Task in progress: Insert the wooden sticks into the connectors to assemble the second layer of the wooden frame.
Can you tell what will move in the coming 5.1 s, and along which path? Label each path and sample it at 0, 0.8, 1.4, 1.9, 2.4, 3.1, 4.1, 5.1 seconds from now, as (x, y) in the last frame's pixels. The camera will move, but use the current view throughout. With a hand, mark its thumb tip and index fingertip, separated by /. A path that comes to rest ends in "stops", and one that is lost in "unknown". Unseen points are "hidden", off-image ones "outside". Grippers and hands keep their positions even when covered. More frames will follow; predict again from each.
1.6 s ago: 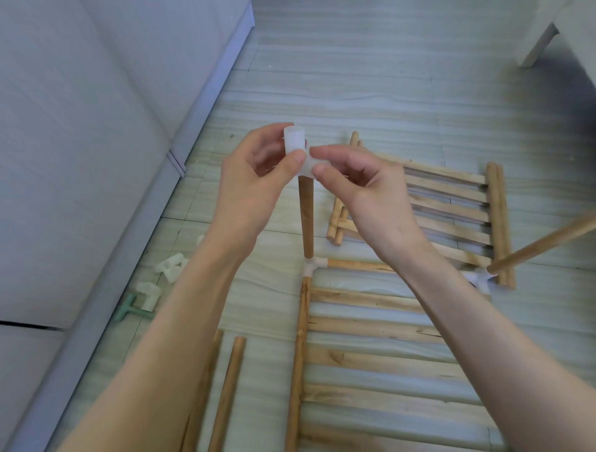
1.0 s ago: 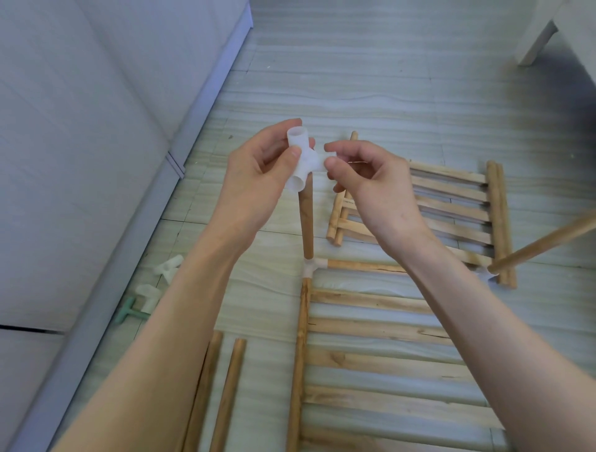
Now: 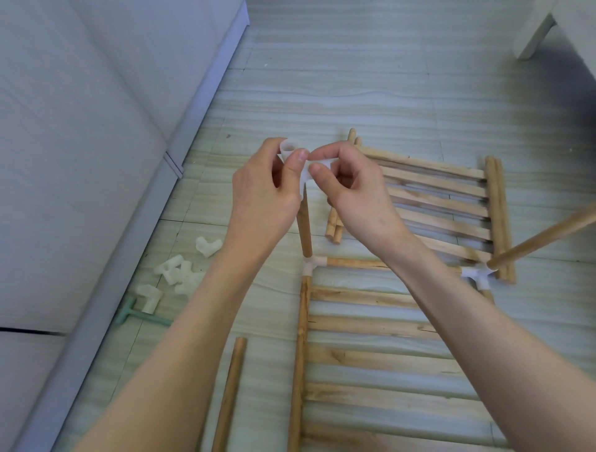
white plastic four-way connector: (298, 163) (297, 181) (310, 172) (309, 173) (310, 174) (310, 174) (293, 170) (292, 174)
round wooden stick: (229, 394) (229, 394) (229, 394) (229, 394) (229, 394) (217, 435) (249, 406) (251, 444)
left hand: (299, 149)/(303, 155) (310, 167)/(300, 174) (322, 161)/(336, 168) (326, 165)/(334, 174) (273, 185)/(291, 195) (250, 322)/(240, 326) (295, 213)/(312, 237) (286, 194)/(308, 218)
right hand: (311, 163)/(308, 162) (322, 242)/(328, 212) (346, 285)/(350, 256) (330, 370)/(330, 332) (326, 385)/(321, 324) (324, 380)/(320, 319) (290, 163)/(284, 162) (299, 173)/(294, 167)

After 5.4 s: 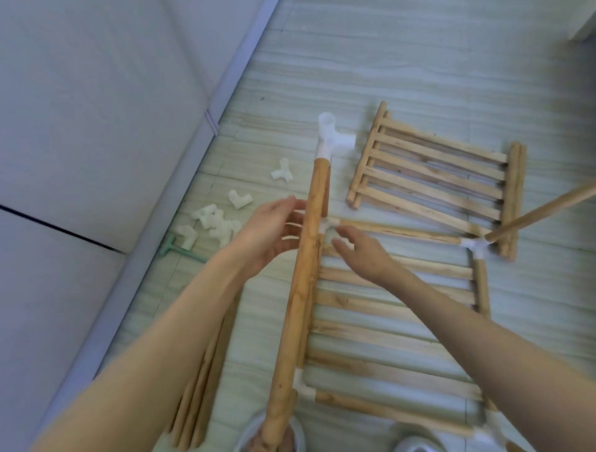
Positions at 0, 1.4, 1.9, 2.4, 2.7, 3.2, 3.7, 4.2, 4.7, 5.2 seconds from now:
round wooden stick: (298, 298) (298, 298) (298, 298) (298, 298) (298, 298) (298, 298) (292, 317) (283, 335) (276, 340) (287, 318)
white plastic four-way connector: hidden (231, 272) hidden hidden outside outside outside outside outside outside
left hand: (293, 198)/(315, 210) (242, 262)/(231, 261) outside unknown
right hand: (333, 235)/(334, 226) (347, 306)/(352, 284) unknown

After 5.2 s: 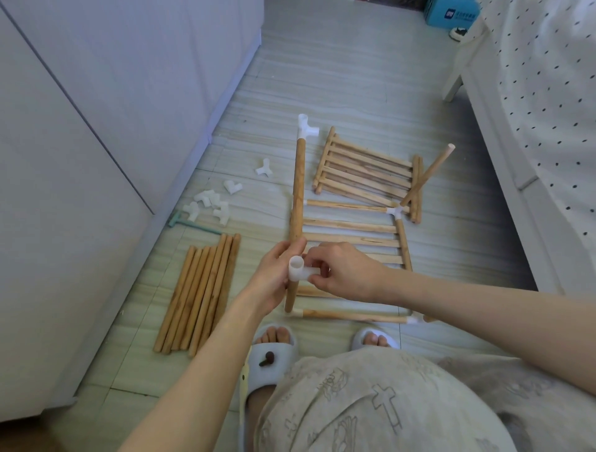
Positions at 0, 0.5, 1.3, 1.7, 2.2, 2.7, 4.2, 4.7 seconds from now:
white plastic four-way connector: (305, 128) (305, 128) (305, 128) (305, 128) (305, 128) (305, 128) (298, 205) (297, 211)
round wooden stick: (298, 194) (302, 193) (302, 193) (302, 193) (301, 194) (303, 191) (390, 264) (396, 259)
white plastic four-way connector: (300, 268) (305, 271) (302, 266) (303, 263) (303, 269) (305, 271) (475, 319) (489, 302)
wooden rack frame with upright posts: (352, 255) (352, 255) (352, 255) (352, 255) (352, 255) (352, 255) (374, 248) (369, 245)
left hand: (304, 238)/(310, 246) (308, 240)/(314, 251) (291, 259)/(315, 273) (297, 279)/(310, 273) (309, 223)/(322, 261) (313, 228)/(307, 247) (427, 287)/(437, 296) (442, 286)/(426, 277)
right hand: (309, 272)/(308, 269) (310, 278)/(311, 274) (309, 270)/(306, 279) (309, 268)/(306, 275) (307, 273)/(312, 279) (309, 274)/(315, 280) (478, 304)/(475, 313) (503, 270)/(484, 284)

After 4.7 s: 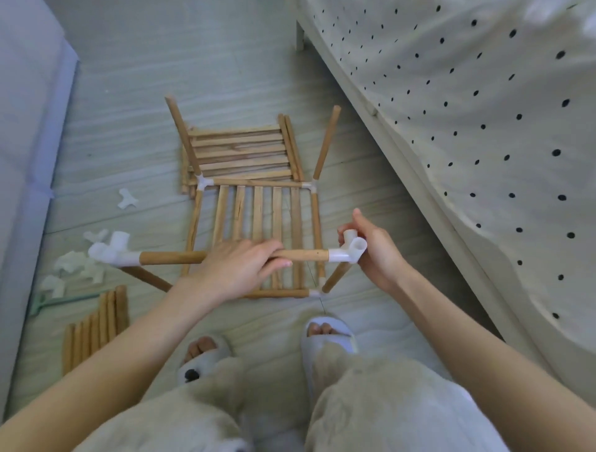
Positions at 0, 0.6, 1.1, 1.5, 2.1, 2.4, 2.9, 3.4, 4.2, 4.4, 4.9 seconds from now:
white plastic four-way connector: (114, 252) (129, 244) (124, 244) (126, 244) (146, 235) (123, 245) (119, 251) (115, 281) (113, 324) (113, 322) (112, 318)
round wooden stick: (233, 256) (233, 254) (232, 254) (233, 254) (233, 250) (230, 256) (238, 256) (229, 272) (237, 290) stops
white plastic four-way connector: (349, 249) (340, 254) (339, 258) (346, 253) (340, 251) (341, 256) (346, 253) (342, 258) (348, 254) stops
wooden rack frame with upright posts: (256, 233) (259, 226) (255, 230) (256, 228) (259, 220) (258, 225) (247, 233) (244, 234) (235, 256) stops
left hand: (292, 260)/(283, 254) (295, 257)/(283, 259) (298, 257)/(284, 260) (297, 262)/(284, 261) (294, 261)/(270, 264) (293, 260)/(280, 257) (128, 214)/(142, 233) (149, 260)/(155, 265) (156, 288)/(163, 286) (154, 281)/(159, 276) (141, 271)/(147, 266)
right hand: (351, 212)/(338, 235) (334, 208)/(324, 230) (352, 223)/(329, 242) (350, 205)/(322, 230) (335, 197)/(315, 228) (337, 214)/(323, 232) (333, 227)/(331, 247) (327, 253)/(323, 264) (312, 238)/(312, 244) (322, 245)/(304, 238) (315, 221)/(299, 239)

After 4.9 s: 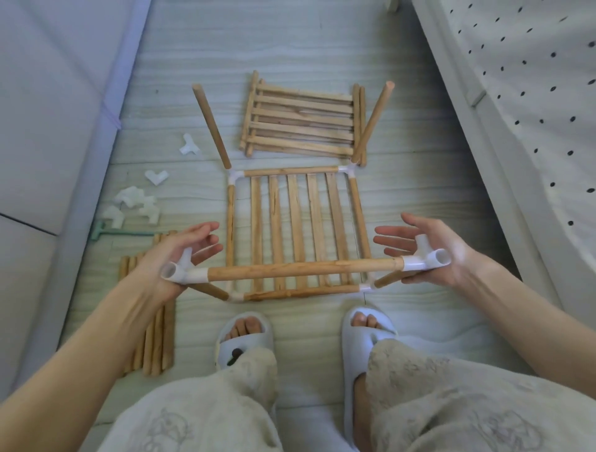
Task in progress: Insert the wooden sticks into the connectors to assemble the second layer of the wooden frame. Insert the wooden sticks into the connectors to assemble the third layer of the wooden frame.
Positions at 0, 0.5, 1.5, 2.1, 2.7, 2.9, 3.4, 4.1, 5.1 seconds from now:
white plastic four-way connector: (183, 270) (199, 254) (210, 271) (210, 271) (210, 271) (210, 271) (210, 271) (204, 273) (213, 274)
round wooden stick: (305, 268) (316, 243) (328, 244) stops
white plastic four-way connector: (426, 257) (423, 222) (431, 207) stops
slatted wooden shelf panel: (303, 116) (303, 116) (303, 116) (301, 113) (289, 38) outside (283, 82) (301, 133) (296, 143)
left hand: (211, 228)/(218, 224) (198, 228)/(214, 229) (242, 205)/(240, 186) (263, 231)/(255, 197) (252, 211)/(249, 196) (233, 175)/(235, 174) (183, 225)/(204, 222) (217, 266)/(228, 261) (226, 244)/(196, 204)
right hand: (397, 217)/(373, 231) (440, 206)/(424, 216) (295, 170)/(300, 163) (287, 139)/(293, 137) (266, 85)/(274, 83) (249, 45)/(256, 40) (271, 151)/(281, 148) (284, 199)/(297, 198) (285, 210)/(287, 199)

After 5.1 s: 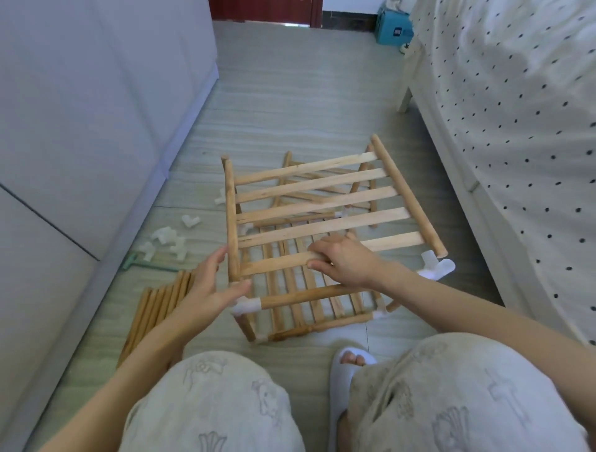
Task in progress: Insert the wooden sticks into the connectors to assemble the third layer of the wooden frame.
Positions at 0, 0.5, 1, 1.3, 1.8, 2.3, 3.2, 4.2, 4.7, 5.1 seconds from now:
white plastic four-way connector: (243, 303) (227, 285) stops
white plastic four-way connector: (435, 267) (435, 267) (429, 270) (430, 272) (428, 274) (426, 276) (417, 280) (428, 276) stops
slatted wooden shelf panel: (319, 205) (331, 209) (326, 208) (311, 208) (313, 208) (312, 208) (321, 205) (315, 204) stops
left hand: (255, 279)/(233, 244) (317, 227)/(323, 221) (440, 232)/(409, 251) (422, 233)/(387, 247) (421, 237)/(393, 254) (422, 234)/(393, 253) (387, 261)/(360, 238) (282, 258)/(261, 258) (277, 253)/(262, 260) (277, 255)/(264, 262)
right hand: (306, 258)/(307, 249) (369, 224)/(362, 219) (442, 247)/(416, 258) (445, 254)/(422, 252) (444, 266)/(422, 256) (440, 269)/(417, 262) (423, 254)/(406, 246) (350, 258)/(366, 249) (352, 251)/(372, 259) (354, 252)/(369, 258)

